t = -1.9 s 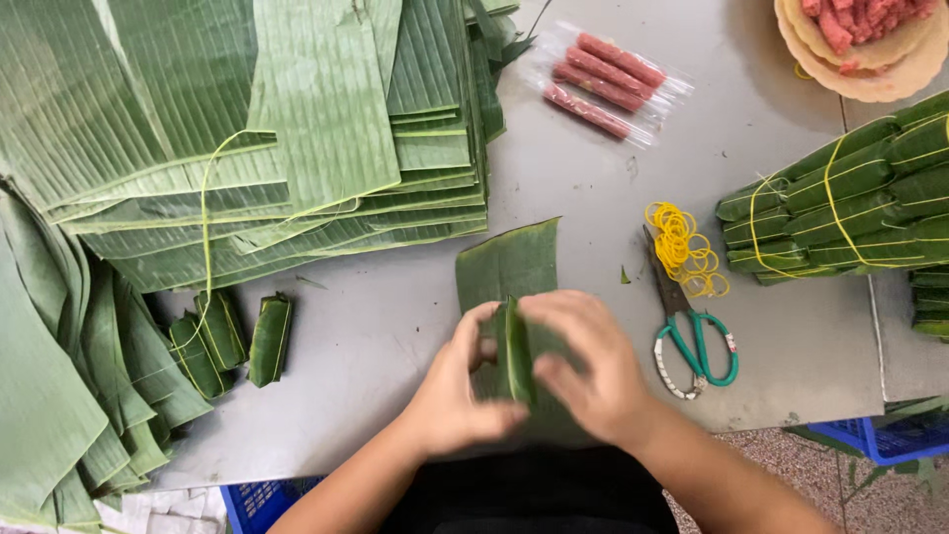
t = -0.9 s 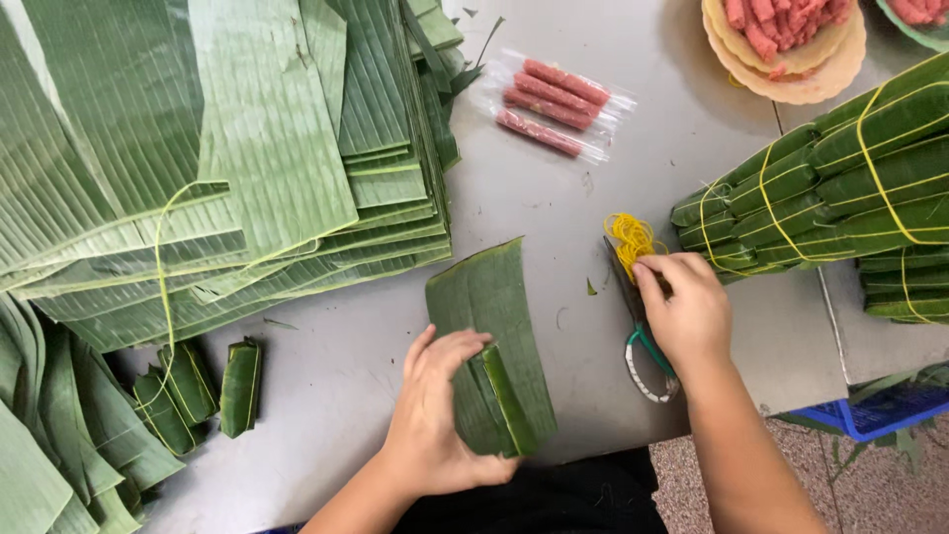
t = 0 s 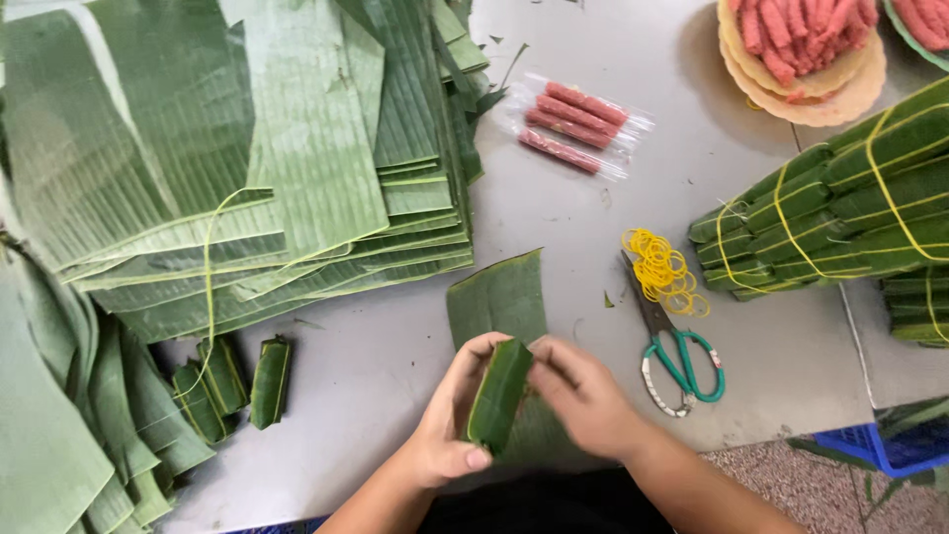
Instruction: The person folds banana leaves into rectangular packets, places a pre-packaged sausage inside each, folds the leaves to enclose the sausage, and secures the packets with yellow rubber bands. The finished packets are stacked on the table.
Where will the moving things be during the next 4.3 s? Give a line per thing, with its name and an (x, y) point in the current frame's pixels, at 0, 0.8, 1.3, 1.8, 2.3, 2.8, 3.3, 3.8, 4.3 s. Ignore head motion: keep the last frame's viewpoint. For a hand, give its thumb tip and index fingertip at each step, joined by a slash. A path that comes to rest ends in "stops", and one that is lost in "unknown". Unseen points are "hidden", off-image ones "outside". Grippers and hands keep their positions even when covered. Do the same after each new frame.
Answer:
folded banana leaf packet: (500, 395) (448, 355) (450, 348) (527, 407) (484, 368) (488, 403) (489, 381) (359, 471) (186, 411)
long banana leaf strip: (316, 131) (316, 131) (316, 131) (316, 131) (316, 131) (316, 131) (316, 131) (316, 131) (304, 155)
yellow rubber band: hidden (493, 339) (506, 348) (534, 349) (479, 374) (521, 348) (490, 383) (402, 464) hidden
yellow rubber band: hidden (561, 321) (656, 213) stops
left hand: (504, 476)/(515, 345) (454, 389)/(476, 313) (432, 382)/(488, 315) (523, 455)/(505, 347) (490, 396)/(510, 324) (527, 407)/(459, 369) (529, 435)/(487, 319) (400, 526)/(385, 387) (275, 428)/(250, 380)
right hand: (539, 365)/(531, 368) (573, 340)/(566, 333) (631, 320)/(634, 298) (564, 345)/(556, 362) (515, 424)/(520, 415) (533, 356)/(515, 317) (522, 417)/(500, 361) (442, 393)/(426, 413) (350, 250)/(326, 217)

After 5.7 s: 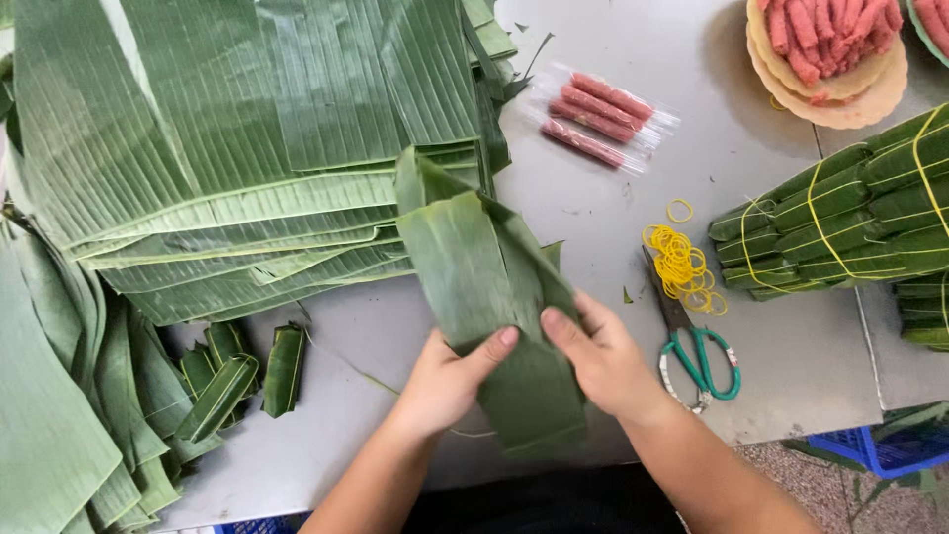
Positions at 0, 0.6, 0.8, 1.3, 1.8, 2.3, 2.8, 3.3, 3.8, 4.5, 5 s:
long banana leaf strip: (489, 304) (381, 323) (184, 337) (128, 465) (142, 377) (106, 398) (541, 283) (526, 383) (532, 446) (526, 339) (521, 331)
narrow banana leaf scrap: (541, 267) (619, 332) (799, 281) hidden hidden hidden hidden hidden hidden hidden hidden
thin leaf fibre strand: (371, 380) (378, 359) (381, 354) (462, 356) (551, 359) hidden hidden hidden hidden hidden hidden
plastic-wrapped sausage: (583, 144) (583, 144) (583, 144) (583, 144) (583, 144) (583, 144) (583, 144) (583, 144) (583, 144) (571, 175) (522, 373)
left hand: (505, 332)/(518, 316) (320, 304)/(323, 292) (99, 328)/(107, 286) (63, 497)/(63, 433) (56, 393)/(101, 341) outside (496, 382)/(520, 378) (514, 341)/(532, 333) (567, 411)/(560, 400) (526, 453)/(539, 382) (494, 380)/(499, 379)
right hand: (549, 318)/(526, 300) (715, 337)/(679, 324) (896, 283)/(868, 284) (427, 487)/(408, 452) (553, 338)/(566, 353) (405, 440)/(380, 403) (545, 324)/(523, 292) (596, 431)/(562, 352) (531, 387)/(562, 380) (585, 203)/(589, 202) (566, 389)/(560, 394)

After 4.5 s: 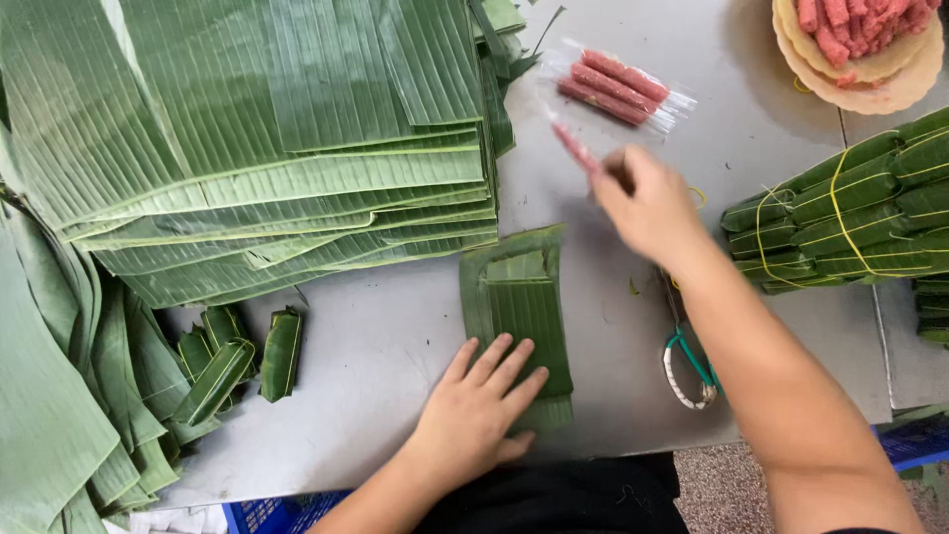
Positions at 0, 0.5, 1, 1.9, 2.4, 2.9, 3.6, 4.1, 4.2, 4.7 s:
banana leaf packet wrapper: (512, 319) (512, 319) (512, 319) (512, 319) (520, 322) (524, 307) (527, 291) (524, 275) (527, 271) (527, 367)
long banana leaf strip: (528, 326) (524, 319) (524, 319) (513, 303) (507, 340) (529, 338) hidden hidden hidden hidden
plastic-wrapped sausage: (581, 154) (527, 362) (539, 347) hidden hidden hidden hidden hidden hidden hidden
left hand: (525, 441)/(540, 370) (494, 368)/(499, 367) (512, 379)/(505, 361) (499, 348)/(505, 321) (506, 435)/(522, 402) (515, 355)/(524, 332) (512, 338)/(508, 322) (508, 311)/(496, 288) (507, 310)/(498, 277) (544, 391)/(539, 338)
right hand: (594, 184)/(599, 184) (567, 377)/(561, 382) (551, 368)/(556, 351) (551, 347)/(532, 321) (542, 391)/(525, 354) (547, 368)/(546, 337) (534, 357)/(532, 329) (527, 321)/(523, 294) (529, 314)/(524, 281) (553, 347)/(526, 306)

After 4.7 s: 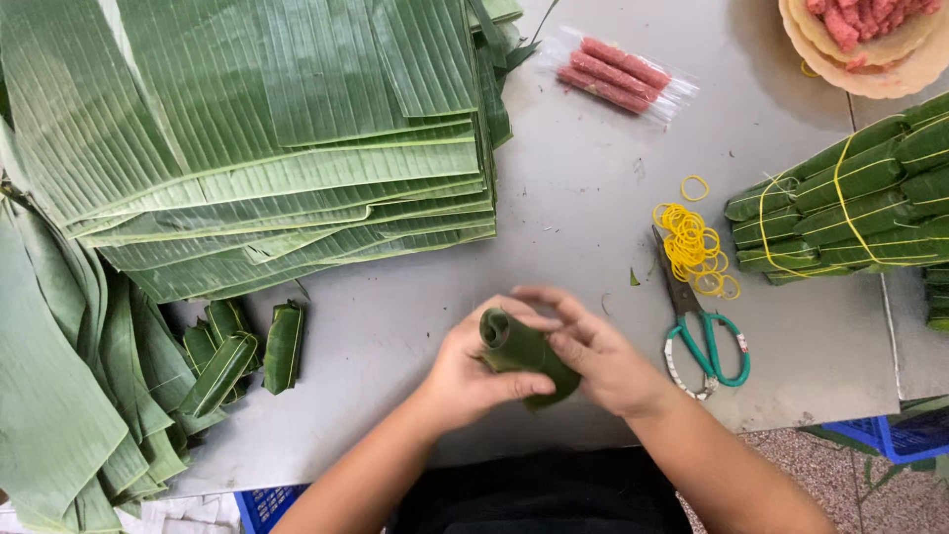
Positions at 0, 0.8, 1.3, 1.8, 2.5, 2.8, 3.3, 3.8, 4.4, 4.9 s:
banana leaf packet wrapper: (525, 356) (535, 369) (546, 404) (536, 365) (577, 388) (553, 385) (542, 369) (498, 338) (541, 386) (506, 340)
yellow rubber band: hidden hidden hidden hidden hidden hidden hidden (520, 354) (555, 321) (492, 345)
left hand: (545, 381)/(540, 328) (530, 440)/(529, 305) (531, 407)/(557, 360) (539, 441)/(543, 325) (570, 440)/(567, 332) (553, 434)/(534, 328) (538, 437)/(545, 306) (475, 392)/(512, 293) (525, 431)/(519, 312) (493, 373)/(502, 280)
right hand: (554, 337)/(527, 296) (537, 417)/(532, 339) (540, 412)/(525, 386) (567, 363)/(550, 324) (601, 327)/(566, 321) (692, 235)/(699, 228) (609, 323)/(592, 316) (532, 337)/(529, 332) (571, 319)/(565, 333) (522, 412)/(514, 387)

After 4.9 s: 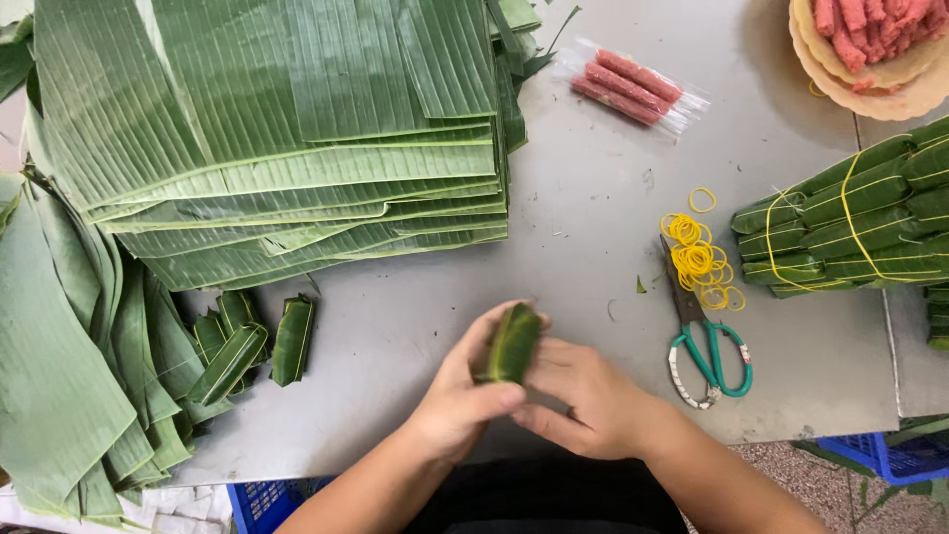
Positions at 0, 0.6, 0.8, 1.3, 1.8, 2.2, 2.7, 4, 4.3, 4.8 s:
banana leaf packet wrapper: (512, 344) (514, 364) (515, 332) (469, 462) (266, 389) stops
yellow rubber band: (497, 349) (547, 355) (505, 349) (480, 461) (266, 389) stops
bunch of banana leaf pieces: (65, 346) (65, 346) (65, 346) (65, 346) (65, 346) (7, 326) outside (553, 305) (622, 214) (687, 319)
left hand: (500, 375)/(510, 285) (542, 403)/(498, 317) (534, 390)/(491, 284) (455, 527)/(478, 373) (181, 364)/(83, 325) (79, 376)/(36, 355) outside (511, 334)/(486, 275) (581, 371)/(530, 278) (569, 261)/(591, 214)
right hand: (526, 416)/(518, 391) (531, 379)/(506, 328) (534, 389)/(509, 345) (533, 382)/(508, 386) (545, 345)/(525, 335) (545, 354)/(531, 333) (515, 362)/(506, 315) (562, 315)/(566, 275) (594, 329)/(611, 267) (722, 302)/(742, 210)

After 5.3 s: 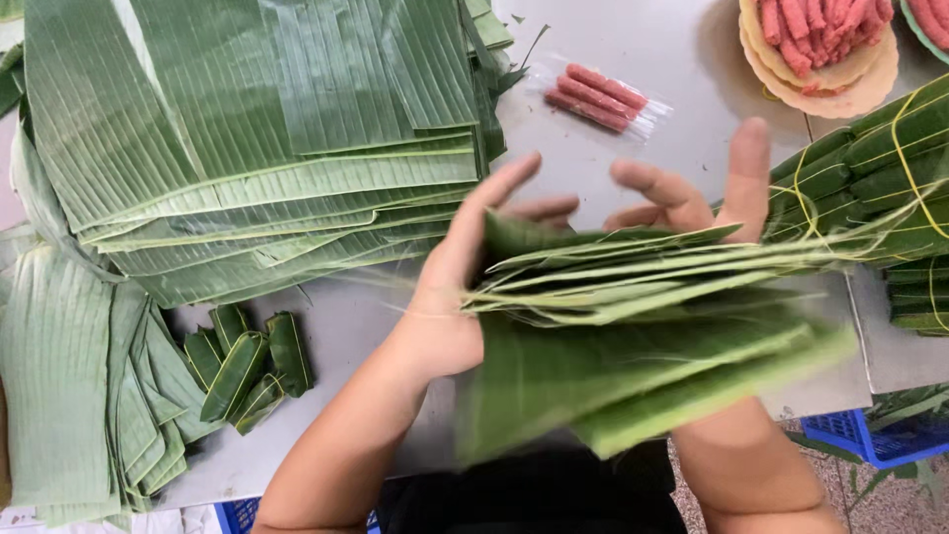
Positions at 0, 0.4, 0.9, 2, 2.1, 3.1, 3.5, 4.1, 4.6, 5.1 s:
bunch of banana leaf pieces: (645, 311) (618, 293) (691, 210) (415, 246) (423, 247) (635, 321) (638, 200) (422, 196) (495, 300) (506, 334)
green-handled scissors: (663, 316) (663, 316) (663, 316) (663, 316) (663, 316) (663, 316) (663, 316) (664, 323) (663, 383) (661, 420)
left hand: (568, 326)/(528, 171) (526, 311)/(513, 223) (542, 234)/(494, 168) (404, 265)/(420, 251) (410, 277)/(415, 260) (541, 313)/(524, 202) (521, 253)/(509, 203) (409, 277)/(418, 255) (476, 338)/(473, 299) (484, 345)/(477, 310)
right hand: (672, 268)/(750, 142) (621, 265)/(596, 204) (591, 227)/(605, 169) (508, 268)/(515, 251) (505, 232)/(514, 218) (595, 211)/(631, 130) (577, 285)/(584, 206) (666, 356)/(683, 313) (697, 419)/(699, 376) (647, 455)/(662, 410)

